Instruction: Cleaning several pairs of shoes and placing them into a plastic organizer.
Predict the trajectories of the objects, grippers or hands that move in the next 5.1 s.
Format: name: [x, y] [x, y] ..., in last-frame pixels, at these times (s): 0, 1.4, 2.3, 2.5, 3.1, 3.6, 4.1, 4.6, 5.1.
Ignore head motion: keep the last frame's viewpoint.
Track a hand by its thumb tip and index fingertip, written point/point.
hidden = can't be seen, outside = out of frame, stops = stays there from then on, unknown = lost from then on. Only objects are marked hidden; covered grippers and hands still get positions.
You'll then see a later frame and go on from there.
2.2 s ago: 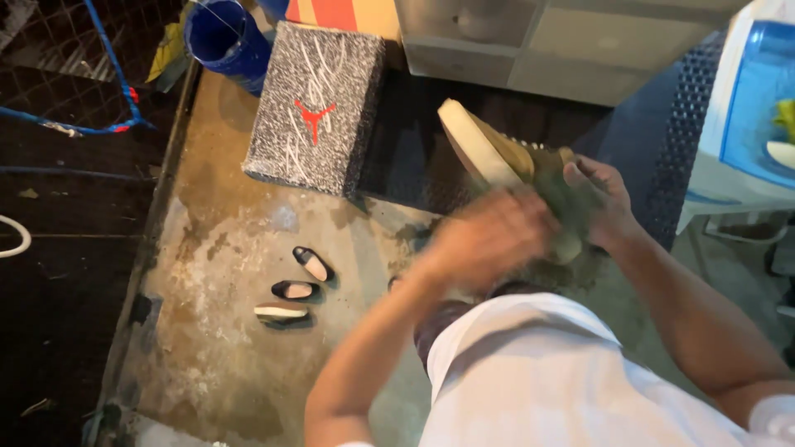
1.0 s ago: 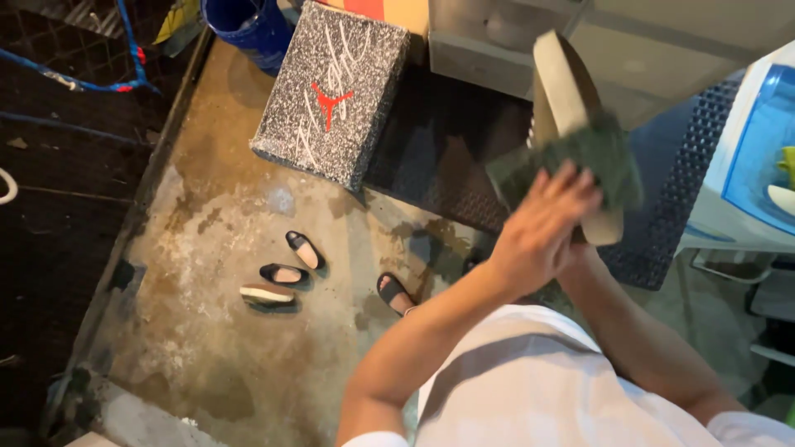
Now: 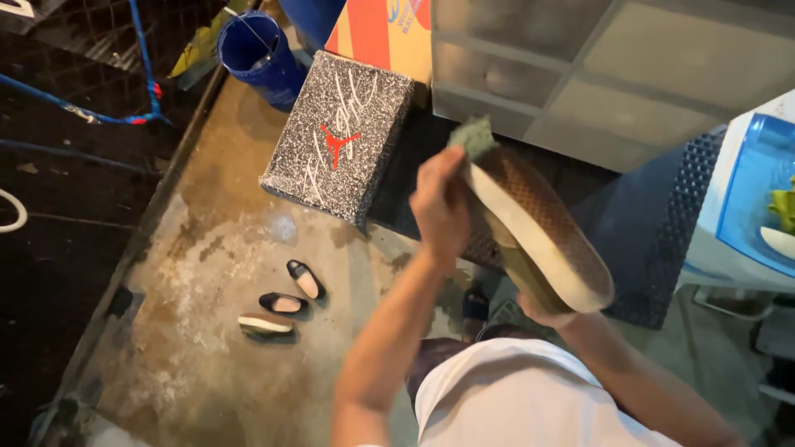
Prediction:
olive sneaker with gum sole: [537, 230] [517, 220] [523, 246] [529, 255] [528, 252] [533, 237] [567, 225] [605, 226] [605, 226]
green scouring pad: [473, 139] [543, 239] [524, 231] [473, 185] [538, 222] [600, 257] [473, 207] [427, 238] [441, 257]
left hand: [453, 177]/[459, 153] [546, 291]/[563, 277] [519, 242]/[531, 243] [471, 188]/[479, 202] [515, 227]/[519, 219] [572, 279]/[582, 266] [469, 216]/[469, 210] [418, 230]/[425, 228] [431, 240]/[443, 241]
right hand: [564, 255]/[545, 249] [565, 211]/[521, 232] [564, 225]/[532, 236] [565, 237]/[533, 248] [563, 237]/[540, 245] [565, 234]/[538, 243] [557, 256]/[568, 262] [586, 197]/[616, 184] [620, 86]/[672, 48]

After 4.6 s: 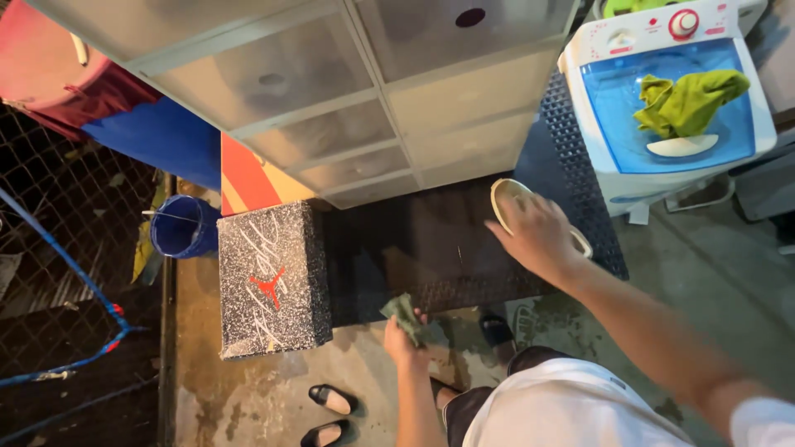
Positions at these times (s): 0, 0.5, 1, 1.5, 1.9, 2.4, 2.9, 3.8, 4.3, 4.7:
green scouring pad: [404, 317] [422, 329] [384, 349] [387, 303] [396, 263] hidden hidden hidden hidden hidden
translucent plastic drawer: [470, 89] [470, 89] [497, 144] [519, 197] [523, 258] [374, 285] [291, 412] [318, 373] [446, 332] [496, 285]
left hand: [392, 315]/[397, 309] [405, 320]/[416, 313] [363, 336]/[381, 323] [369, 285]/[377, 274] [407, 263]/[391, 268] [278, 440]/[263, 393] outside outside [359, 374]/[356, 355] [390, 291]/[393, 275]
right hand: [490, 226]/[505, 204] [457, 135]/[471, 94] [485, 209]/[499, 209] [539, 312]/[532, 309] [574, 373]/[581, 365] [553, 241]/[539, 237] [395, 312]/[396, 317] [420, 327]/[392, 299] [527, 247]/[519, 268] [621, 246]/[564, 218]

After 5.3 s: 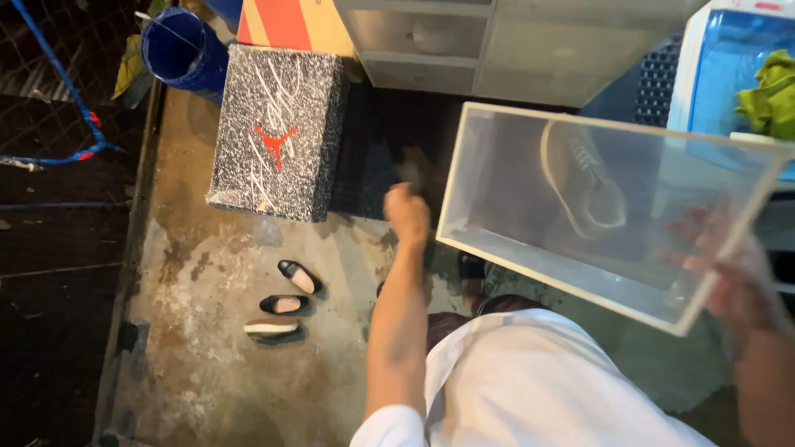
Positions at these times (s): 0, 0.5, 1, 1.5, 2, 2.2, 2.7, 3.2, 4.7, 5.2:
green scouring pad: [412, 168] [364, 151] [382, 158] [530, 158] [551, 235] [522, 237] [410, 254] [397, 153] [471, 214] [433, 159]
translucent plastic drawer: [602, 211] [448, 213] [436, 216] [449, 219] [469, 196] [466, 195] [454, 218] [459, 205] [503, 205] [623, 179]
left hand: [412, 192]/[408, 185] [382, 152]/[379, 156] [387, 137]/[391, 139] [544, 158]/[539, 132] [563, 248]/[555, 234] [519, 249]/[516, 244] [411, 240]/[410, 237] [427, 166]/[403, 139] [462, 224]/[462, 219] [430, 171]/[418, 160]
right hand: [701, 259]/[712, 208] [527, 255]/[562, 165] [522, 265]/[552, 164] [545, 244]/[562, 150] [564, 222]/[584, 140] [567, 228]/[580, 138] [555, 247]/[567, 147] [547, 241]/[575, 143] [595, 232]/[616, 151] [647, 276]/[730, 180]

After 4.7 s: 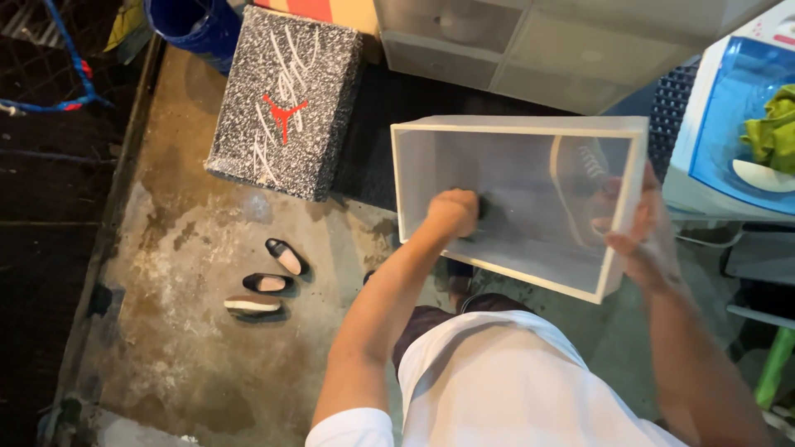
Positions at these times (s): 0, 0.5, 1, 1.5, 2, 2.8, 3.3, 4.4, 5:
olive sneaker with gum sole: [584, 186] [584, 186] [584, 186] [584, 186] [584, 186] [584, 186] [584, 186] [606, 261] [472, 141]
green scouring pad: [479, 209] [461, 149] [471, 154] [482, 160] [492, 166] stops
translucent plastic drawer: [519, 201] [648, 187] [566, 175] [584, 181] [640, 157] [669, 123] [655, 90] [648, 59] [677, 16]
left hand: [466, 218]/[466, 213] [451, 158]/[440, 144] [406, 167]/[406, 153] [466, 255]/[449, 214] [554, 255]/[497, 179] [524, 137]/[522, 92] [522, 62]/[517, 47] [604, 353]/[617, 261] [402, 243]/[412, 219]
right hand: [609, 238]/[637, 160] [656, 287]/[753, 200] [706, 319]/[777, 275] [633, 305]/[670, 241] [636, 310]/[659, 257] [646, 308]/[685, 271] [665, 218]/[667, 200] [597, 298]/[611, 282] [686, 148]/[718, 127]

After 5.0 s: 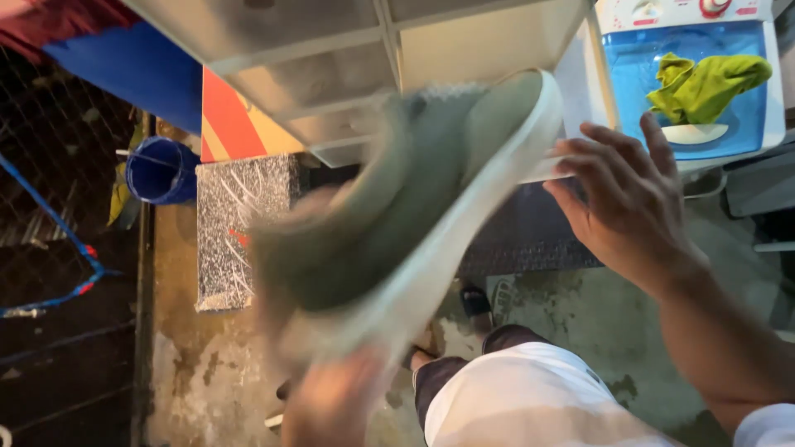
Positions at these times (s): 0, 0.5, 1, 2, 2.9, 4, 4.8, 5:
olive sneaker with gum sole: [404, 223] [473, 95] [441, 68] hidden hidden hidden hidden hidden
olive sneaker with gum sole: [292, 424] [292, 424] [292, 424] [292, 424] [292, 424] [291, 418] [518, 221] [479, 242]
green scouring pad: [424, 241] [424, 241] hidden hidden hidden hidden [422, 220] [365, 236]
translucent plastic drawer: [509, 81] [507, 132] [505, 109] hidden hidden hidden [502, 82] [502, 82]
left hand: [380, 331]/[387, 302] [496, 171]/[468, 84] [475, 130]/[474, 123] [375, 280]/[361, 275] [349, 396]/[350, 404] outside [438, 242]/[422, 224] [379, 262]/[372, 249]
right hand: [552, 184]/[560, 166] [551, 204]/[539, 195] [544, 171]/[534, 166] unknown

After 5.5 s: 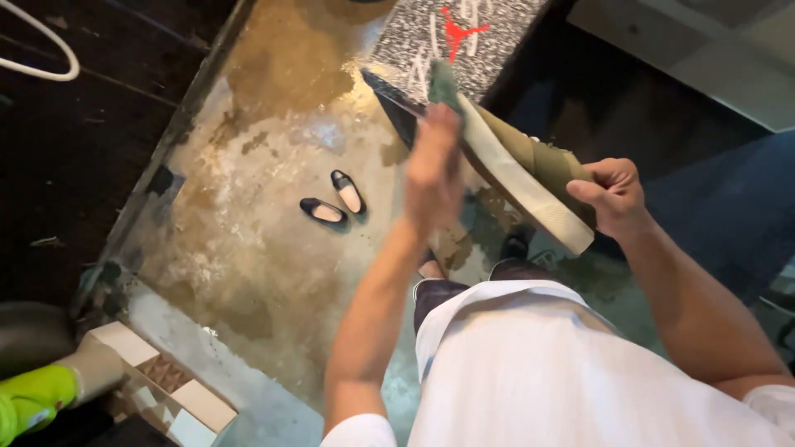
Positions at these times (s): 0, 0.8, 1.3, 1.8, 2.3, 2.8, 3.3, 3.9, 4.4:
olive sneaker with gum sole: [522, 171] [463, 195] [471, 223] [484, 198] [508, 201] [540, 156] [574, 167] [604, 164] [559, 163]
green scouring pad: [443, 89] [480, 179] [485, 169] [490, 160] [443, 107] [528, 127] [540, 93] [527, 80] [637, 164]
left hand: [462, 169]/[477, 137] [438, 216]/[461, 198] [432, 215]/[451, 207] [448, 191]/[476, 179] [423, 120]/[437, 105] [504, 191]/[524, 166] [507, 146]/[540, 121] [513, 134]/[516, 91] [584, 212]/[609, 180]
right hand: [572, 192]/[563, 191] [528, 176]/[529, 210] [536, 192]/[524, 209] [558, 180]/[543, 199] [561, 221]/[549, 200] [606, 174]/[568, 152] [653, 188]/[613, 160] [679, 209]/[639, 170] [642, 186]/[610, 172]

